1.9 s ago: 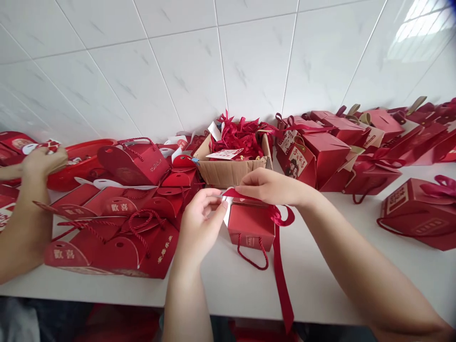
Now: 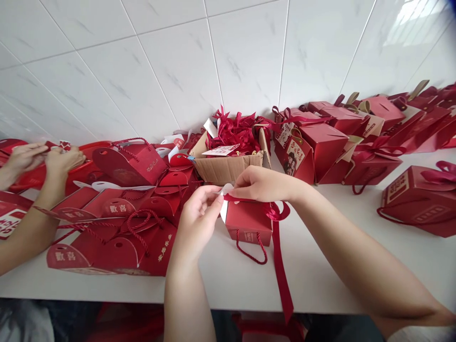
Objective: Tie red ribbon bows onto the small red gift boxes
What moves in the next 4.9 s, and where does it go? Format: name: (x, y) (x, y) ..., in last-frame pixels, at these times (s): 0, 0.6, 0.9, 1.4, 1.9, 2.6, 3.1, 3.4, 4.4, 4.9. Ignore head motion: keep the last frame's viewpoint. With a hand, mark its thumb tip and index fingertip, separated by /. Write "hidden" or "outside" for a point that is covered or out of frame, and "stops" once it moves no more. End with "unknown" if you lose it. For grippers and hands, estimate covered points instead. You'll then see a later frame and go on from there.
red satin ribbon: (276, 215) (276, 214) (276, 214) (218, 194) (203, 228) (245, 203) (243, 206) (242, 205) (243, 200) (242, 200)
left hand: (225, 194)/(224, 190) (200, 187)/(211, 183) (217, 188)/(218, 195) (164, 185)/(170, 195) (101, 263)/(113, 267) (233, 234)/(225, 247) (236, 231)/(227, 242) (236, 229)/(222, 247) (232, 217)/(230, 215) (231, 218)/(229, 213)
right hand: (231, 194)/(254, 193) (233, 194)/(254, 196) (233, 196)/(245, 205) (296, 118)/(303, 138) (309, 118)/(307, 138) (316, 110)/(314, 136) (309, 153)/(333, 119) (303, 174)/(349, 123) unknown

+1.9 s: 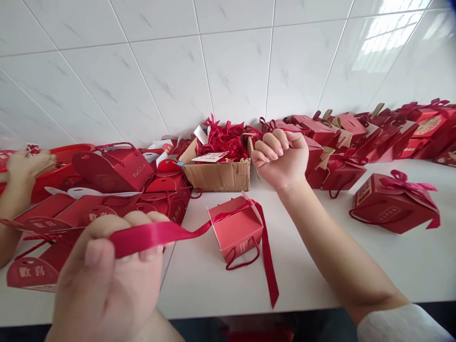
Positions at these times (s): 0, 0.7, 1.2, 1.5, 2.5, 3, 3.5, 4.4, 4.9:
red satin ribbon: (192, 233) (233, 209) (231, 211) (230, 211) (232, 205) stops
left hand: (87, 270)/(101, 273) (222, 239)/(213, 252) (224, 235)/(215, 247) (224, 234)/(210, 252) (220, 222)/(219, 220) (219, 222)/(217, 219) (218, 222)/(216, 220) (219, 223)/(216, 229) (219, 223)/(213, 236)
right hand: (288, 133)/(287, 150) (291, 128)/(292, 149) (280, 166)/(298, 140) (275, 182)/(306, 144) (277, 188)/(309, 154) (259, 200)/(314, 170) (257, 202)/(308, 171) (252, 186)/(293, 169) (274, 171)/(278, 181)

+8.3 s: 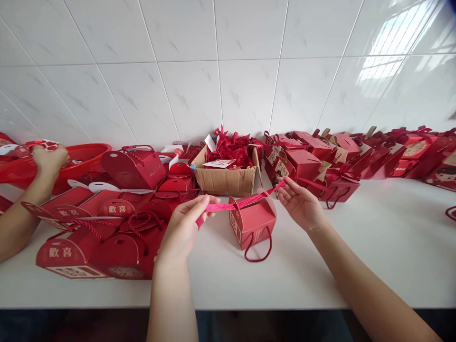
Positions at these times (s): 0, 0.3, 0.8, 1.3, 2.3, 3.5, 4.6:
red satin ribbon: (247, 201) (247, 202) (255, 201) (265, 195) (262, 188) (269, 142) (258, 167)
left hand: (209, 197)/(216, 204) (180, 196)/(187, 208) (166, 192)/(193, 170) (245, 139)/(239, 129) (250, 130)/(245, 137) (273, 143)/(265, 139) (263, 153)/(240, 168)
right hand: (292, 185)/(286, 177) (293, 184)/(289, 177) (308, 178)/(306, 171) (305, 146)/(304, 155) (295, 128)/(294, 149) (277, 141)/(273, 157) (267, 165)/(269, 176)

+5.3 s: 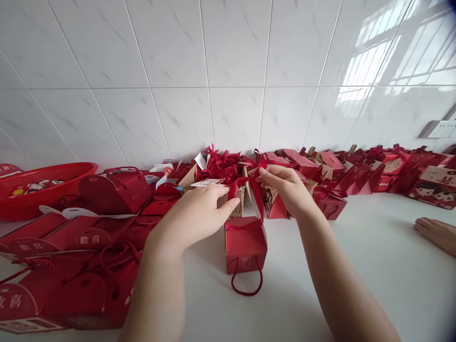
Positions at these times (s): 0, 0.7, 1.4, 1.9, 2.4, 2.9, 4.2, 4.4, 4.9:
small red gift box with cord handle: (246, 245) (242, 241) (241, 238) (246, 267) (239, 301) (254, 269) (247, 261) (248, 262) (246, 256)
red satin ribbon: (244, 182) (240, 215) (240, 223) (242, 234) (241, 205) (250, 235) (246, 237) (247, 238) (243, 234)
right hand: (261, 169)/(257, 181) (288, 216)/(288, 217) (301, 223)/(300, 226) (311, 185)/(306, 189) (256, 139)/(251, 154) (269, 191)/(271, 191) (235, 261)/(236, 236) (234, 261)/(236, 238) (259, 236)/(264, 235)

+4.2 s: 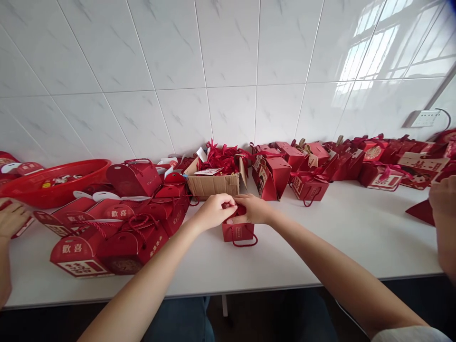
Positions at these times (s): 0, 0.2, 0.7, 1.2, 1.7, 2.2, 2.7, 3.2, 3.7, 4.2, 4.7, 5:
small red gift box with cord handle: (238, 224) (238, 224) (237, 221) (237, 221) (243, 219) (246, 215) (245, 211) (244, 211) (244, 214) (246, 216) stops
red satin ribbon: (237, 209) (238, 209) (236, 207) (238, 210) (244, 205) (247, 199) (249, 198) (247, 199) (246, 202) stops
left hand: (236, 207)/(234, 213) (241, 203)/(237, 209) (230, 205)/(225, 211) (225, 210)/(224, 214) (232, 207)/(228, 213) (237, 201)/(231, 201) (256, 185)/(251, 189) (253, 183)/(250, 188) (248, 182)/(240, 188) (238, 202)/(231, 212) (236, 204)/(227, 213) (238, 201)/(227, 212)
right hand: (229, 225)/(230, 211) (228, 225)/(231, 212) (247, 207)/(253, 209) (253, 210)/(264, 216) (254, 196)/(259, 208) (254, 189)/(248, 190) (251, 194)/(247, 193) (248, 197)/(245, 197) (246, 200)/(247, 201) (247, 203)/(247, 204) (244, 203)/(243, 203) (243, 203)/(240, 200)

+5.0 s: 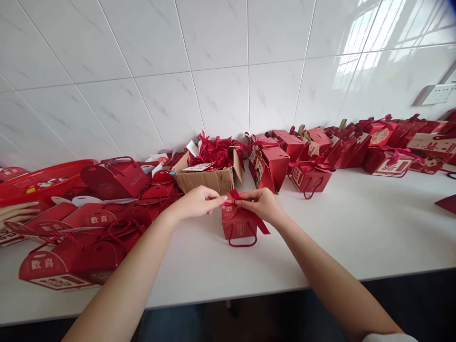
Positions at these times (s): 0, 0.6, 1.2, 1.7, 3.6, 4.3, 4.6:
red satin ribbon: (237, 201) (236, 202) (236, 202) (237, 201) (240, 214) (240, 204) (238, 196)
left hand: (229, 201)/(217, 213) (225, 208)/(219, 211) (222, 208)/(221, 206) (219, 206)/(228, 202) unknown
right hand: (235, 202)/(232, 198) (236, 203)/(233, 201) (237, 202)/(233, 201) (237, 202)/(234, 201) (241, 205)/(239, 210) (236, 205)/(245, 215) (237, 202)/(246, 214)

